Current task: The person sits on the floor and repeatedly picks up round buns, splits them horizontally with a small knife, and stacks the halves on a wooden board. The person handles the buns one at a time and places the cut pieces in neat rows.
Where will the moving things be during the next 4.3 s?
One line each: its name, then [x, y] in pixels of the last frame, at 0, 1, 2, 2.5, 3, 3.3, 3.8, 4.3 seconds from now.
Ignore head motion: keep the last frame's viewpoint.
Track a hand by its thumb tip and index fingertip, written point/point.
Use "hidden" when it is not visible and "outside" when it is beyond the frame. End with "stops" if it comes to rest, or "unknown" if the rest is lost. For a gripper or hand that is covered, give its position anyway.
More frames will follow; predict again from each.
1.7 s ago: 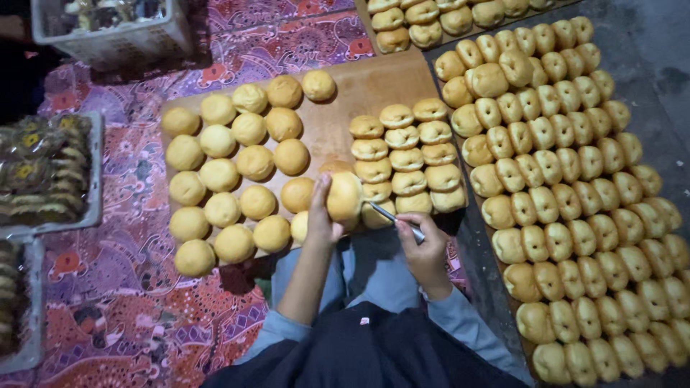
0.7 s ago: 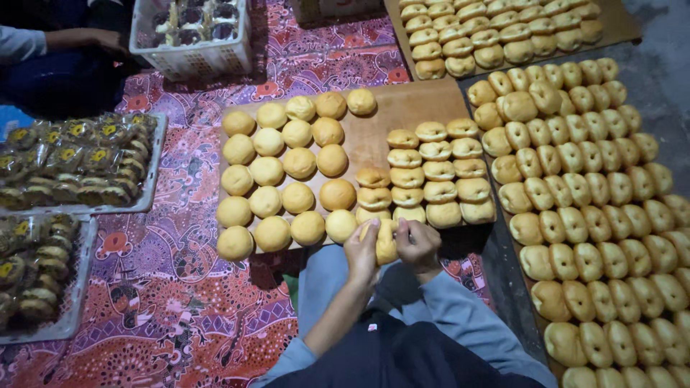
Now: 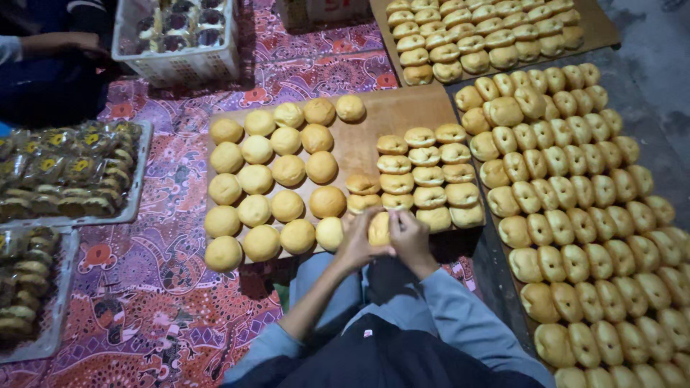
small metal knife: hidden [470, 212] [395, 227] [395, 217] [395, 208] [395, 203] [463, 196] [422, 229]
round golden bun: [379, 230] [364, 166] stops
round golden bun: [350, 108] [354, 101] [370, 213] [377, 235] [382, 229] [384, 207] [368, 147] [365, 149]
left hand: [392, 244]/[374, 205] [351, 101]/[341, 93] [372, 201]/[374, 192] [373, 217]/[378, 212] [373, 214]/[377, 206] [386, 223]/[382, 189] [367, 153]/[375, 139] [339, 221]/[323, 210]
right hand: [392, 212]/[392, 215] [485, 200]/[478, 210] [397, 218]/[402, 224] [392, 220]/[396, 228] [392, 207]/[396, 216] [401, 190]/[404, 196] [476, 181]/[473, 190] [430, 215]/[429, 222]

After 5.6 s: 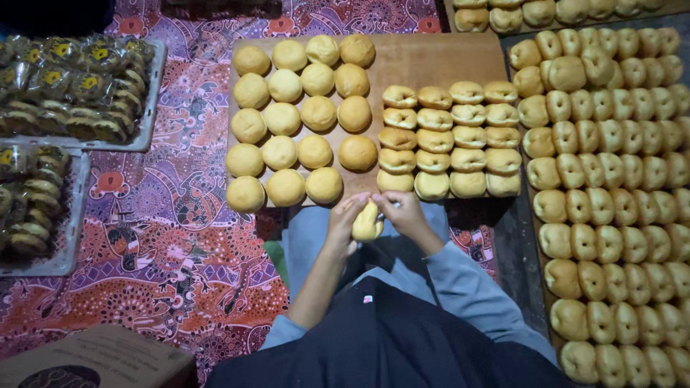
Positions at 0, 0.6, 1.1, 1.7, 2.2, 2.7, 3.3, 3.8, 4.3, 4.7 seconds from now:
small metal knife: [392, 204] [407, 198] [420, 193] [460, 210] [442, 211] [421, 188] [404, 221] [412, 217] [406, 213] [429, 209]
round pale yellow bun: [367, 220] [376, 218] [361, 192] [366, 187] [359, 183] stops
round golden-brown bun: [357, 153] [357, 153] [357, 153] [357, 153] [362, 144] [379, 199] [367, 214] [382, 223] [378, 222] [382, 217]
left hand: [362, 199]/[368, 194] [370, 200]/[375, 198] [357, 205]/[365, 178] [370, 198]/[375, 165] [370, 156]/[357, 134] [376, 205]/[360, 171] [372, 206]/[369, 189] [386, 204]/[389, 197] [372, 198]/[382, 199] [381, 199]/[382, 193]
right hand: [377, 197]/[379, 206] [386, 195]/[390, 206] [432, 174]/[434, 184] [473, 193]/[471, 203] [454, 195]/[452, 202] [426, 187]/[424, 189] [409, 209]/[412, 217] [404, 200]/[405, 207] [390, 202]/[391, 210] [395, 194]/[399, 202]

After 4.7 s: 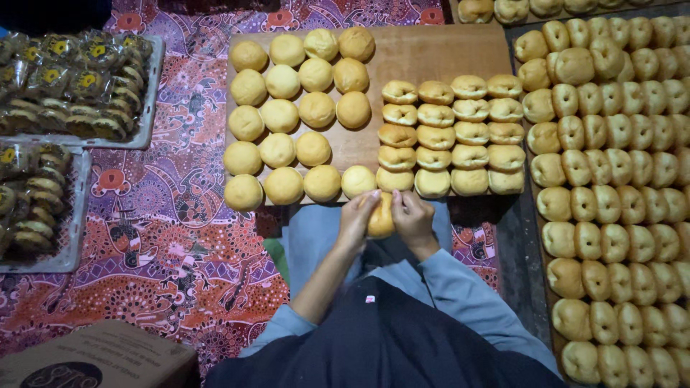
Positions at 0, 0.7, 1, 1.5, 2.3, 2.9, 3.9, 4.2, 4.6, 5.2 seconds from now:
small metal knife: [429, 206] [475, 197] [483, 202] [446, 176] [429, 187] [416, 196] [416, 184] [416, 181] [465, 172] [445, 178]
round golden-brown bun: [381, 214] [367, 159] [359, 150] stops
round golden bun: [353, 110] [353, 110] [359, 99] [364, 124] [372, 202] [384, 197] [387, 202] [386, 179] [365, 128] [362, 128]
left hand: [380, 196]/[381, 189] [359, 166]/[376, 147] [351, 95]/[344, 86] [370, 128]/[360, 103] [379, 185]/[380, 176] [383, 179]/[387, 173] [382, 181]/[388, 178] [390, 201]/[387, 158] [359, 136]/[373, 117] [363, 70]/[344, 50]
right hand: [395, 191]/[398, 198] [495, 181]/[489, 191] [502, 186]/[495, 198] [448, 177]/[451, 176] [396, 190]/[399, 197] [418, 179]/[416, 185] [400, 177]/[405, 190] [416, 164]/[419, 176] [484, 155]/[478, 166] [461, 162]/[456, 172]

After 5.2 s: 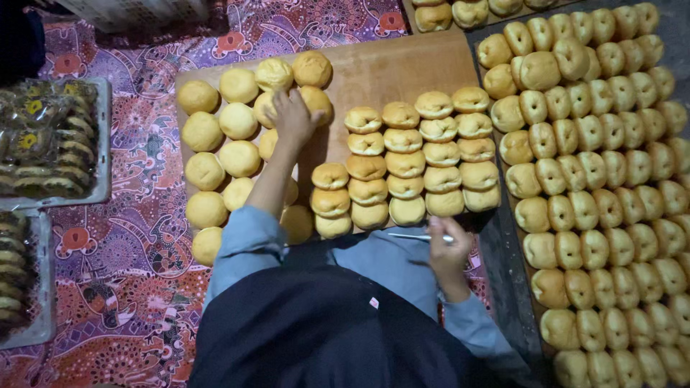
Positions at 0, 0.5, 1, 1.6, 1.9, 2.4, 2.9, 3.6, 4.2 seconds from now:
small metal knife: [419, 237] [374, 226] [364, 261] [374, 262] [379, 256] [376, 247] [452, 222] [483, 221] [431, 228]
round golden bun: [314, 106] [318, 201] [332, 256] [347, 268] [349, 268] [345, 256] [322, 155] [328, 152] [328, 152]
round golden bun: [312, 69] [312, 69] [312, 69] [312, 69] [312, 69] [312, 69] [312, 69] [314, 69] [370, 178]
left hand: [321, 113]/[297, 95] [298, 185]/[296, 175] [336, 236]/[335, 218] [331, 238]/[348, 235] [339, 237]/[352, 234] [360, 259]/[346, 229] [317, 165]/[324, 140] [312, 67]/[289, 57] [363, 182]/[347, 156]
right hand: [433, 219]/[430, 228] [380, 226]/[381, 225] [363, 251]/[370, 256] [369, 243]/[377, 254] [366, 242]/[370, 253] [361, 233]/[365, 237] [469, 206]/[465, 212] [500, 208]/[494, 218] [443, 217]/[441, 224]

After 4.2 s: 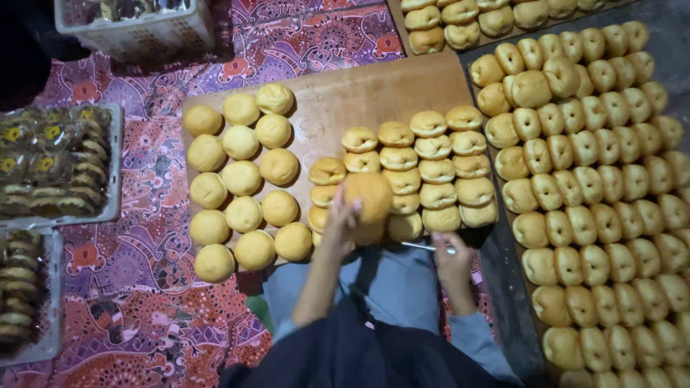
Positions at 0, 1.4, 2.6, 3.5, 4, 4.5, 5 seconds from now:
small metal knife: [427, 247] [364, 299] [384, 285] [385, 273] [464, 246] [470, 260] [389, 281]
round golden bun: [367, 198] [318, 297] [347, 292] [354, 277] [322, 150] [325, 156] [325, 156]
left hand: [360, 202]/[345, 176] [309, 281]/[308, 255] [359, 276]/[353, 256] [371, 297]/[354, 253] [317, 161]/[321, 137] [301, 166]/[290, 144] [304, 255]/[269, 243]
right hand: [438, 236]/[437, 242] [374, 292]/[376, 291] [374, 271]/[371, 277] [373, 258]/[377, 265] [482, 233]/[475, 238] [487, 248]/[481, 256] [397, 268]/[398, 272]

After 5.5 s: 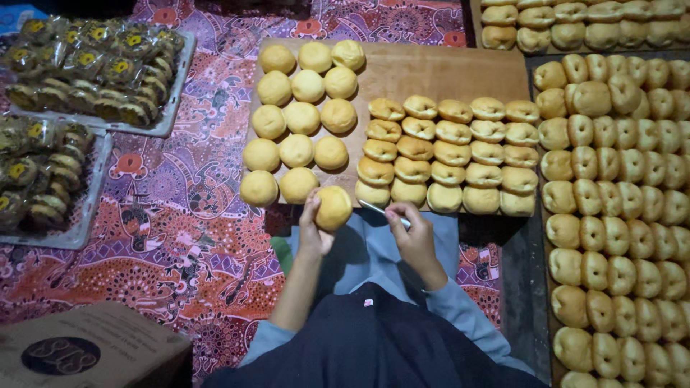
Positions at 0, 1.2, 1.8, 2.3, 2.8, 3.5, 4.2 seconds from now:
small metal knife: [384, 212] [404, 210] [401, 209] [398, 208] [438, 210] [434, 225] [391, 213]
round yellow bun: [332, 208] [386, 213] [378, 215] [372, 214] [340, 188] [336, 182] [336, 182]
round yellow bun: [331, 153] [331, 153] [331, 153] [331, 153] [331, 153] [339, 153] [356, 200]
left hand: [316, 199]/[320, 188] [377, 194]/[385, 190] [373, 200]/[376, 192] [385, 236]/[366, 199] [338, 209]/[351, 181] [348, 158]/[327, 139] [343, 182]/[352, 175]
right hand: [389, 213]/[389, 211] [405, 199]/[408, 207] [394, 198]/[396, 211] [387, 196]/[391, 203] [454, 193]/[451, 206] [449, 209]/[444, 222] [394, 213]/[398, 214]

